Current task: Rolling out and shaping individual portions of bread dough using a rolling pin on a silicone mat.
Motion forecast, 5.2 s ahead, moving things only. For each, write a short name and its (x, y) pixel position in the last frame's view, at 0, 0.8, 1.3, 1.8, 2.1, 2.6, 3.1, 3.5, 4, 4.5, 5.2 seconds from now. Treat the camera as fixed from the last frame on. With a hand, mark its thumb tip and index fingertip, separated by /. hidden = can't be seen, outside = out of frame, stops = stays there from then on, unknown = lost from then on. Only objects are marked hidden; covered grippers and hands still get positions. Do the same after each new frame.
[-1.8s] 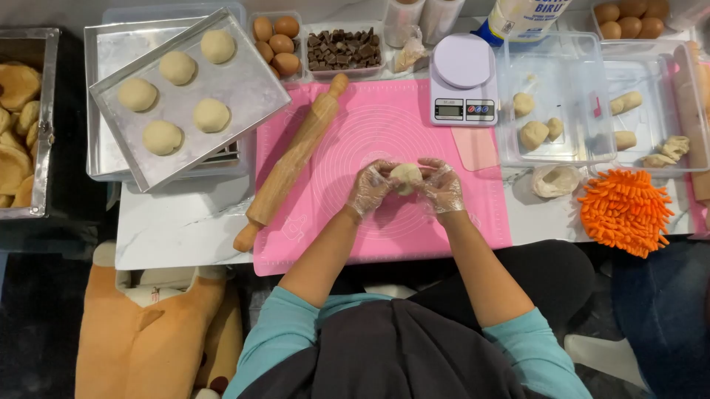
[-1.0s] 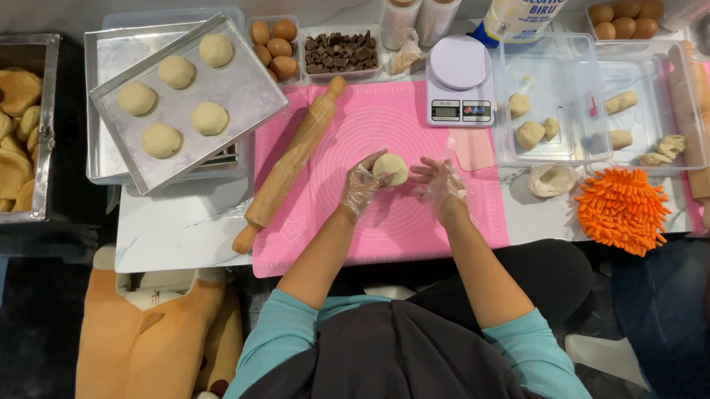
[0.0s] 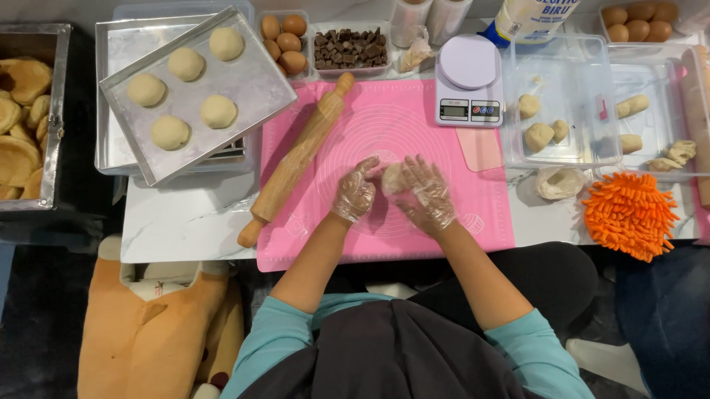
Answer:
pale bread dough portion: (395, 180) (399, 178) (399, 178) (385, 179) (383, 186) (399, 184) (399, 184) (399, 184) (399, 184) (399, 184) (416, 189)
wooden rolling pin: (297, 160) (297, 160) (297, 160) (294, 161) (289, 168) (358, 168) (364, 177) (363, 184) (364, 175) (364, 181) (388, 176)
left hand: (369, 182)/(379, 156) (470, 231)/(461, 189) (469, 220)/(472, 229) (322, 163)/(290, 138) (343, 105)/(326, 112) (370, 182)/(367, 165) (381, 203)/(357, 182) (376, 191)/(360, 174) (369, 175)/(356, 169) (363, 185)/(362, 172) (381, 177)/(377, 175)
right hand: (390, 202)/(399, 166) (500, 168)/(468, 136) (505, 157)/(481, 143) (370, 185)/(373, 161) (371, 200)/(371, 178) (421, 151)/(430, 155) (418, 176)/(431, 170) (418, 186)/(432, 181) (427, 164)/(438, 167) (428, 177)/(431, 163) (413, 182)/(424, 159)

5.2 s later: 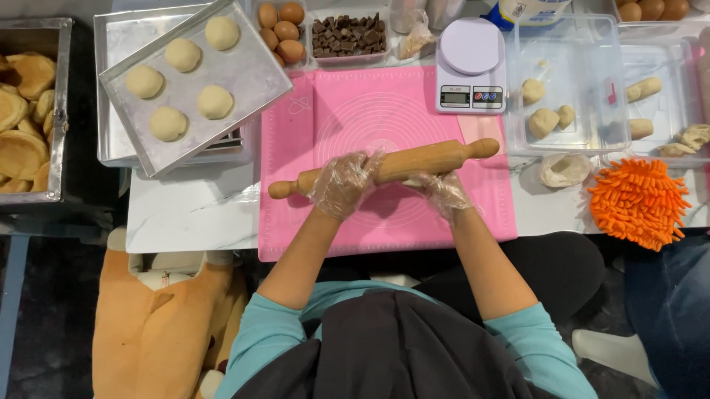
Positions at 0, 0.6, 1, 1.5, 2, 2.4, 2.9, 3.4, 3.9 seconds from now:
pale bread dough portion: (413, 181) (403, 179) (393, 176) stops
wooden rolling pin: (384, 168) (362, 144) (354, 163) (366, 169) (364, 187) (366, 162) (368, 174) (368, 188) (368, 157)
left hand: (379, 169)/(374, 167) (359, 172)/(349, 137) (362, 193)/(351, 153) (373, 190)/(361, 160) (381, 218)/(371, 179) (374, 158)/(363, 147) (379, 185)/(364, 173) (384, 216)/(373, 177) (364, 166)/(370, 146)
right hand: (413, 173)/(425, 150) (448, 149)/(435, 137) (464, 146)/(465, 131) (425, 157)/(423, 139) (423, 200)/(432, 172) (421, 137)/(426, 123) (428, 156)/(428, 150) (426, 201)/(433, 172) (427, 143)/(436, 140)

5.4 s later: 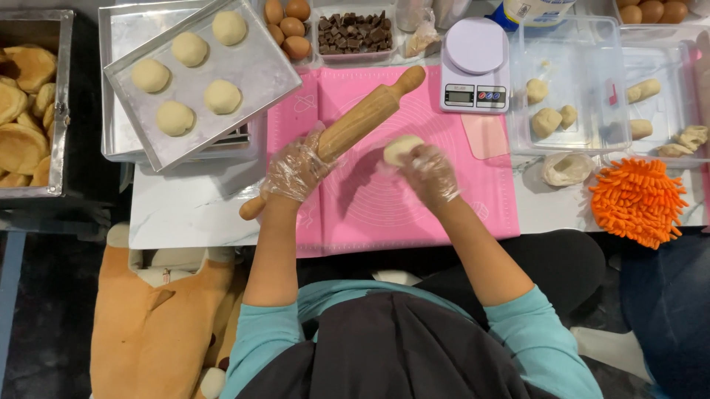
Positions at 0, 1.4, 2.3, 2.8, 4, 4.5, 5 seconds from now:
wooden rolling pin: (334, 142) (318, 149) (319, 149) (319, 149) (364, 161) (364, 182) (365, 150)
left hand: (339, 164)/(321, 124) (335, 166)/(317, 129) (341, 170)/(326, 133) (345, 171)/(333, 134) (367, 181)/(354, 143) (368, 213)/(364, 173) (367, 144)/(345, 145)
right hand: (395, 167)/(404, 159) (528, 156)/(529, 163) (440, 136)/(431, 131) (419, 174)/(416, 173) (422, 148)/(417, 129) (424, 194)/(433, 168) (419, 127)/(418, 104)

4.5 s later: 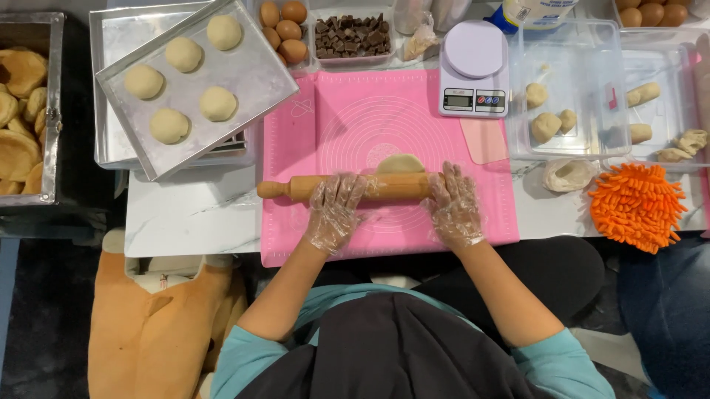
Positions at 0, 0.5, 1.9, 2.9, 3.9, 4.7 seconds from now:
pale bread dough portion: (399, 168) (399, 168) (415, 189) (394, 169) stops
wooden rolling pin: (364, 187) (365, 154) (386, 175) (358, 156) (362, 188) (340, 132)
left hand: (368, 218)/(363, 179) (366, 150)/(345, 149) (367, 202)/(372, 185) (353, 183)/(346, 152) (354, 210)/(340, 181) (334, 160)/(315, 152)
right hand: (424, 199)/(433, 174) (419, 131)/(417, 108) (415, 185)/(419, 163) (433, 124)/(441, 112) (430, 196)/(425, 174) (390, 173)/(397, 160)

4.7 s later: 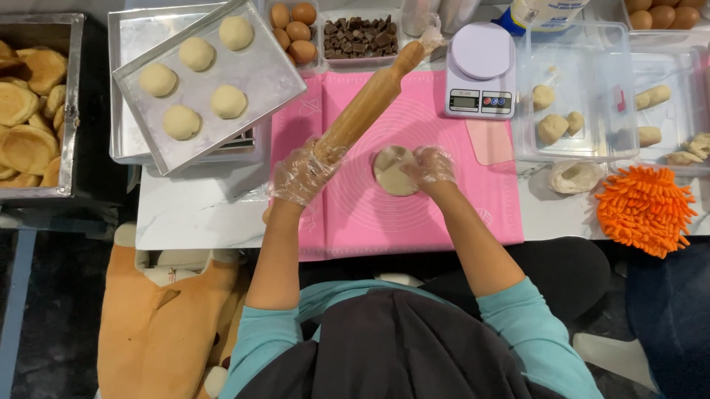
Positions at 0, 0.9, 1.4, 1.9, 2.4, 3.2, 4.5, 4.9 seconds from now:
wooden rolling pin: (346, 130) (358, 160) (365, 171) (367, 197) (353, 131) (341, 155) (370, 186) (363, 151)
left hand: (340, 158)/(321, 149) (356, 184)/(343, 161) (362, 192)/(349, 168) (364, 217)/(352, 192) (342, 165)/(324, 138) (337, 178)/(325, 149) (369, 211)/(354, 184) (351, 182)/(340, 156)
right hand: (395, 172)/(402, 159) (451, 125)/(456, 108) (422, 162)/(419, 141) (439, 204)/(440, 182) (390, 175)/(407, 162) (425, 175)/(417, 159) (439, 199)/(438, 183) (443, 152)/(442, 151)

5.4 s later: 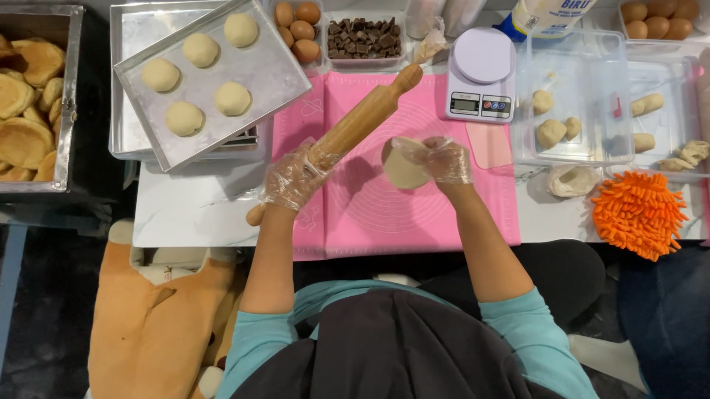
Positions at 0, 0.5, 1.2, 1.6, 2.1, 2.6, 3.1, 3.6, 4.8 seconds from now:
pale bread dough portion: (406, 163) (397, 172) (397, 172) (397, 172) (394, 175) (452, 139) (402, 167) stops
wooden rolling pin: (335, 144) (349, 160) (363, 167) (368, 192) (345, 134) (329, 157) (328, 158) (329, 156) (326, 152)
left hand: (333, 172)/(314, 142) (349, 183)/(338, 159) (361, 190)/(348, 165) (363, 217)/(353, 187) (336, 168)/(319, 147) (334, 176)/(319, 153) (335, 174)/(320, 153) (336, 175)/(317, 162) (331, 169)/(315, 155)
right hand: (415, 156)/(420, 148) (446, 156)/(453, 148) (421, 169)/(420, 152) (441, 198)/(439, 180) (410, 155)/(410, 157) (441, 151)/(445, 145) (416, 194)/(433, 160) (370, 230)/(366, 196) (407, 161)/(410, 139)

